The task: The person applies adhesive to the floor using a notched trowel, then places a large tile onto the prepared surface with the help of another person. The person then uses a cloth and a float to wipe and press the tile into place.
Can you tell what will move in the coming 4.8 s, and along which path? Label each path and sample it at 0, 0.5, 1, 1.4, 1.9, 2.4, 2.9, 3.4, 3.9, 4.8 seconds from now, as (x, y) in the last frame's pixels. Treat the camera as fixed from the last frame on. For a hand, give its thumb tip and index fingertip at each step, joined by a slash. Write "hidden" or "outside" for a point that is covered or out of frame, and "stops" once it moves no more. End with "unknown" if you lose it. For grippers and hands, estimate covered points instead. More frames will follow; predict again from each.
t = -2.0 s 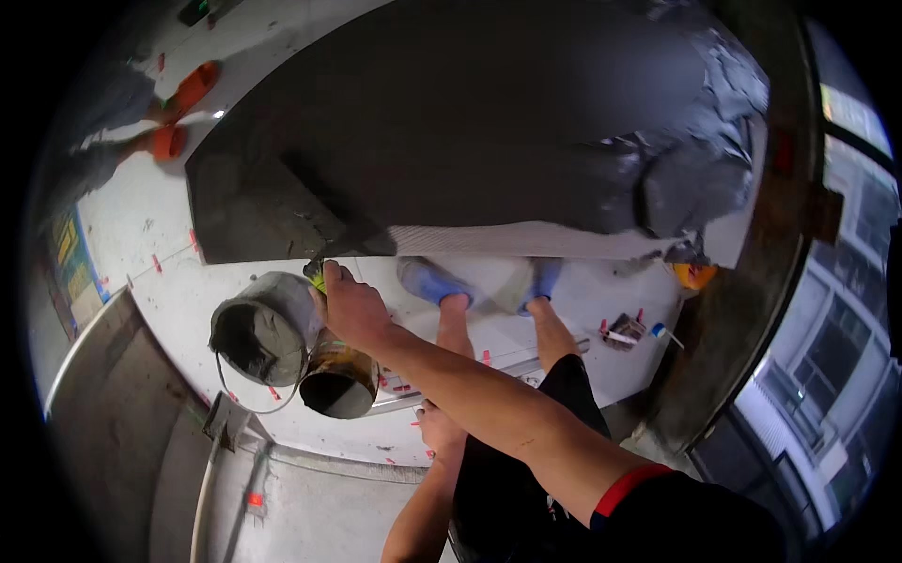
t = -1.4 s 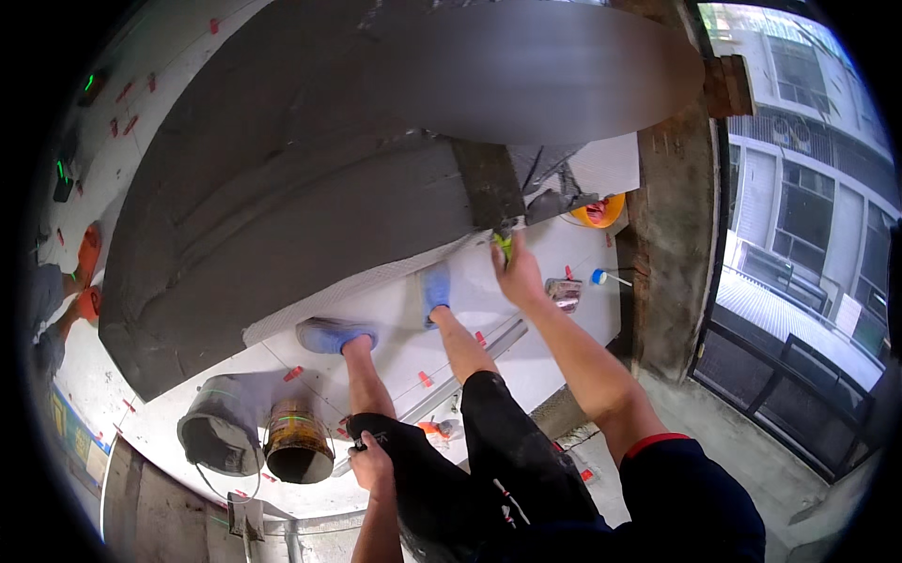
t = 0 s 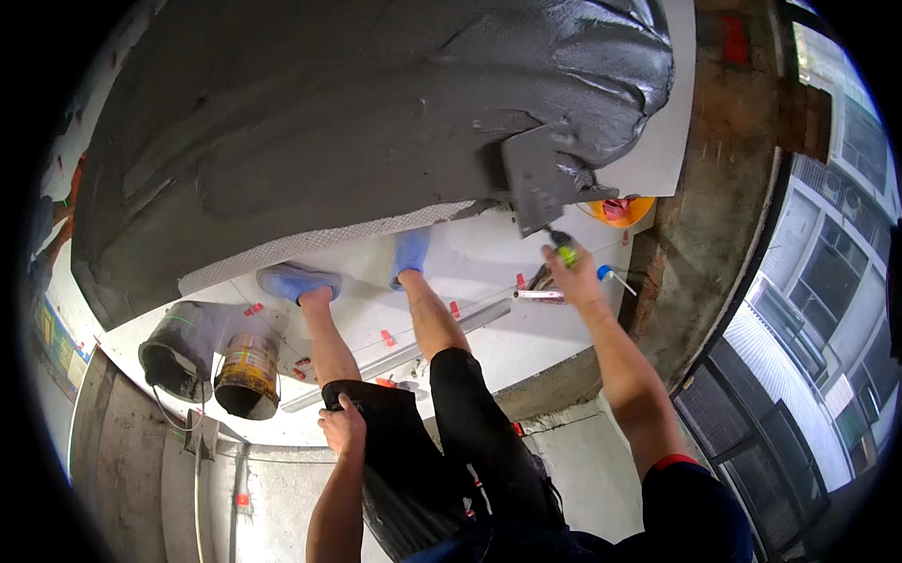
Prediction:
flat metal trowel with green and black handle: (537, 194) (365, 233) (367, 264) (312, 275) (255, 259) (271, 245) (167, 316) (391, 130) (650, 146) (638, 197)
left hand: (343, 396)/(327, 415) (356, 400)/(345, 421) (350, 400)/(335, 417) (336, 400)/(329, 418) (325, 397)/(322, 413) (323, 401)/(321, 414) (311, 404)/(309, 414) (329, 393)/(320, 407) (359, 387)/(338, 407) (405, 342)/(368, 356)
right hand: (546, 251)/(552, 246) (398, 288)/(418, 270) (415, 331)/(423, 308) (349, 328)/(361, 306) (295, 317)/(307, 303) (299, 302)/(313, 283) (197, 366)/(212, 342) (392, 201)/(420, 199) (644, 182)/(634, 193) (623, 233)/(613, 238)

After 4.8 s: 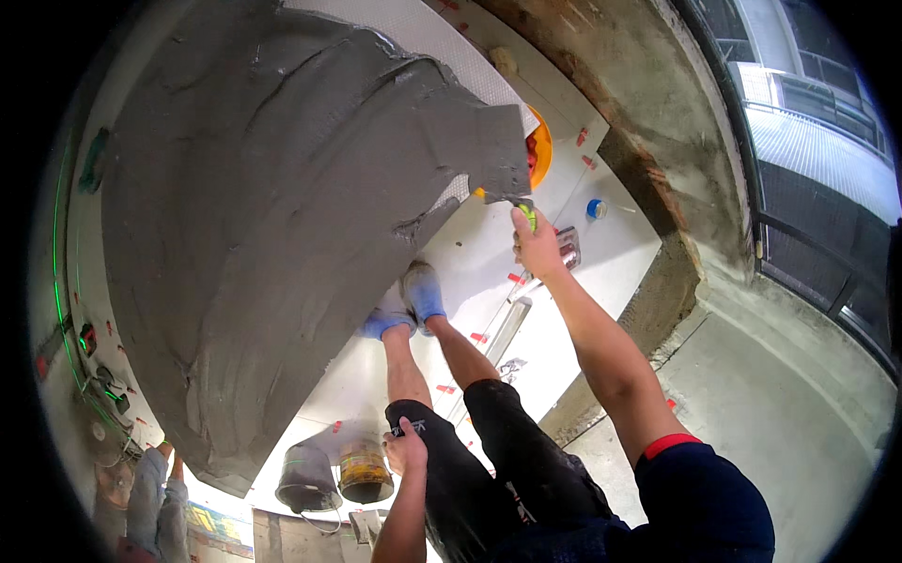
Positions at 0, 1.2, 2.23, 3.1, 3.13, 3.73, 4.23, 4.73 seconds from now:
flat metal trowel with green and black handle: (505, 163) (544, 161) (532, 191) (292, 93) (273, 106) (276, 67) (366, 25) (483, 152)
left hand: (403, 419)/(390, 437) (397, 412)/(382, 431) (392, 412)/(375, 430) (402, 411)/(386, 430) (400, 411)/(385, 429) (397, 399)/(388, 419) (413, 397)/(402, 420) (407, 396)/(395, 420)
right hand: (514, 213)/(514, 222) (544, 221)/(549, 224) (534, 238)/(530, 246) (292, 121)/(297, 144) (280, 138)/(289, 156) (289, 104)/(318, 95) (379, 48)/(405, 62) (462, 207)/(468, 221)

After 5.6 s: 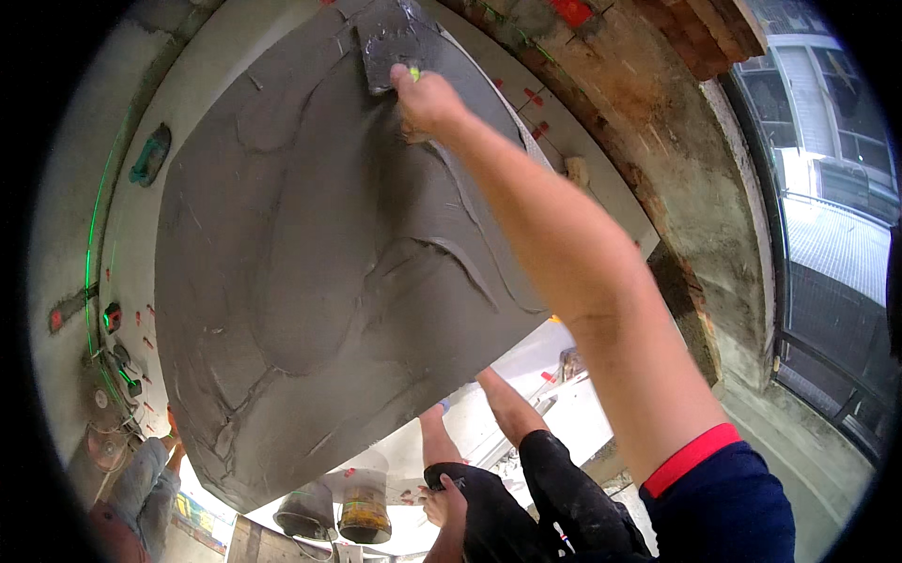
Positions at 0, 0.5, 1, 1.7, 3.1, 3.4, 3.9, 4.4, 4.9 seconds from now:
flat metal trowel with green and black handle: (392, 53) (492, 163) (558, 256) (545, 217) (437, 315) (341, 380) (482, 271) (308, 434) (465, 330)
right hand: (397, 71)/(408, 105) (520, 192)/(540, 217) (584, 290)/(592, 287) (571, 264)/(583, 270) (446, 368)/(455, 380) (384, 403)/(410, 385) (498, 316)/(503, 328) (345, 463)/(362, 444) (476, 373)/(481, 391)

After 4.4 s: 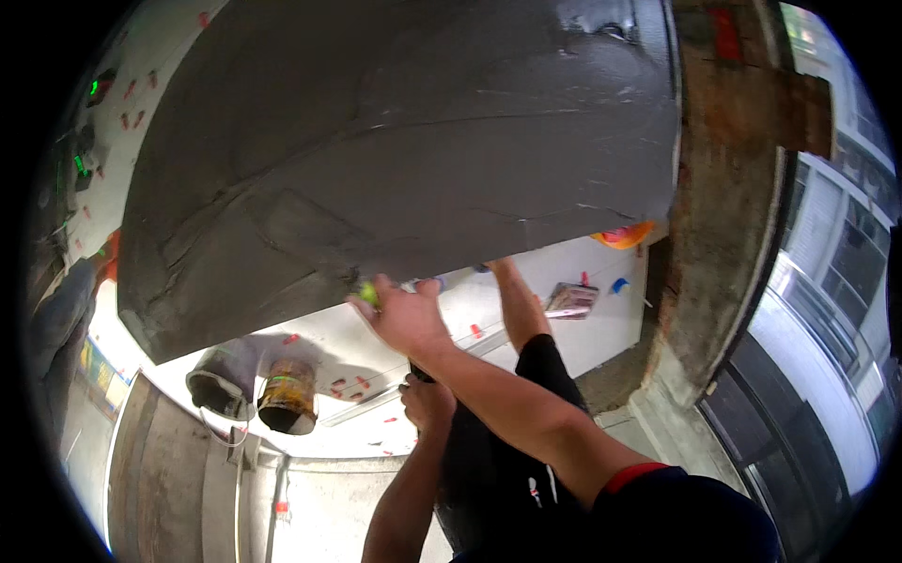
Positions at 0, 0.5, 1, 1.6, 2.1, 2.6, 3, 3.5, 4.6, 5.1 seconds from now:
flat metal trowel with green and black handle: (321, 249) (574, 198) (189, 269) (460, 47) outside (193, 190) (165, 296) (210, 128) (623, 170) outside
left hand: (439, 373)/(415, 381) (438, 367)/(417, 380) (458, 371)/(435, 376) (431, 362)/(410, 378) (435, 360)/(411, 375) (443, 362)/(428, 377) (456, 370)/(436, 374) (446, 360)/(429, 377) (441, 360)/(415, 378) (454, 359)/(428, 377)
right hand: (361, 300)/(385, 283) (565, 243)/(552, 265) (206, 313)/(226, 296) (448, 109)/(476, 104) (563, 8)/(551, 32) (203, 227)/(234, 216) (187, 325)/(197, 304) (227, 181)/(248, 161) (603, 194)/(583, 201) outside/(606, 2)

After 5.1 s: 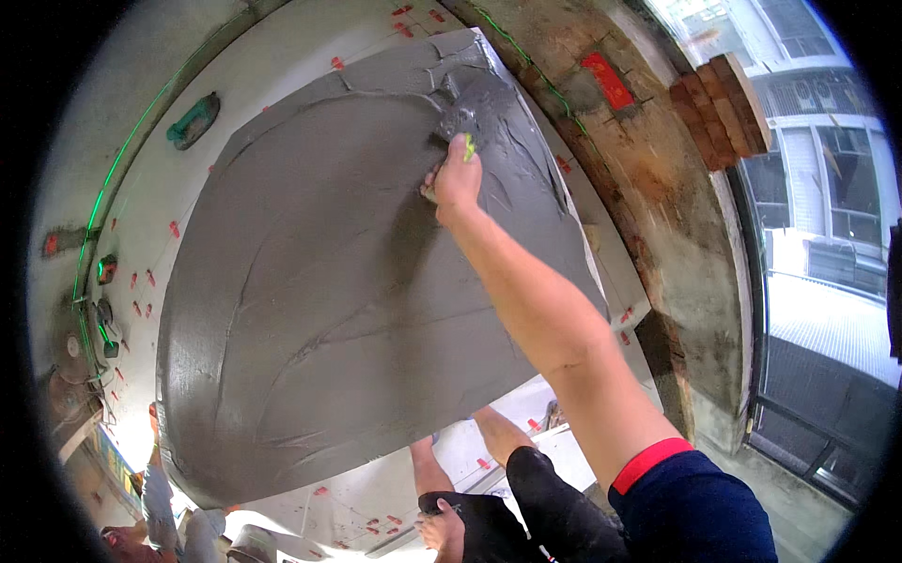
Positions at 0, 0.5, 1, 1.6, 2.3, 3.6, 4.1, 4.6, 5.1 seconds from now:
flat metal trowel with green and black handle: (468, 113) (379, 131) (489, 69) (523, 71) (271, 356) (291, 459) (313, 501) (510, 407) (582, 328)
left hand: (442, 502)/(424, 518) (463, 503)/(435, 521) (464, 505)/(434, 523) (467, 509)/(448, 526) (464, 507)/(456, 524) (423, 540)/(441, 544) (435, 538)/(447, 542) (437, 535)/(436, 543) (424, 538)/(422, 548)
right hand: (460, 136)/(450, 154) (398, 153)/(407, 176) (501, 82)/(515, 100) (537, 89)/(542, 109) (298, 367)/(324, 369) (322, 487)/(334, 485) (350, 532)/(357, 518) (509, 451)/(518, 446) (581, 378)/(585, 378)

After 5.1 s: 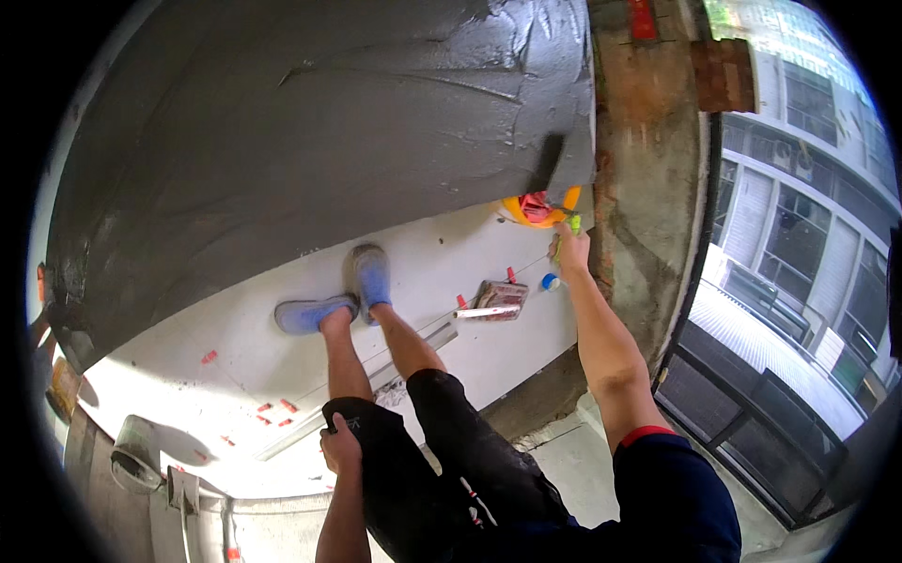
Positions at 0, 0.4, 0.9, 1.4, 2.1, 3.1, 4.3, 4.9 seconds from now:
flat metal trowel with green and black handle: (567, 176) (403, 267) (335, 249) (469, 284) (564, 204) (233, 322) (134, 477) (143, 467)
left hand: (336, 413)/(329, 432) (339, 410)/(331, 430) (344, 412)/(337, 431) (344, 410)/(337, 431) (352, 414)/(344, 429) (321, 435)/(333, 432) (362, 415)/(375, 398) (364, 385)/(386, 355)
right hand: (553, 228)/(556, 231) (441, 318)/(450, 304) (379, 308)/(388, 288) (509, 329)/(517, 310) (604, 242)/(604, 235) (260, 360)/(267, 326) (142, 484)/(138, 472) (158, 404)/(157, 395)

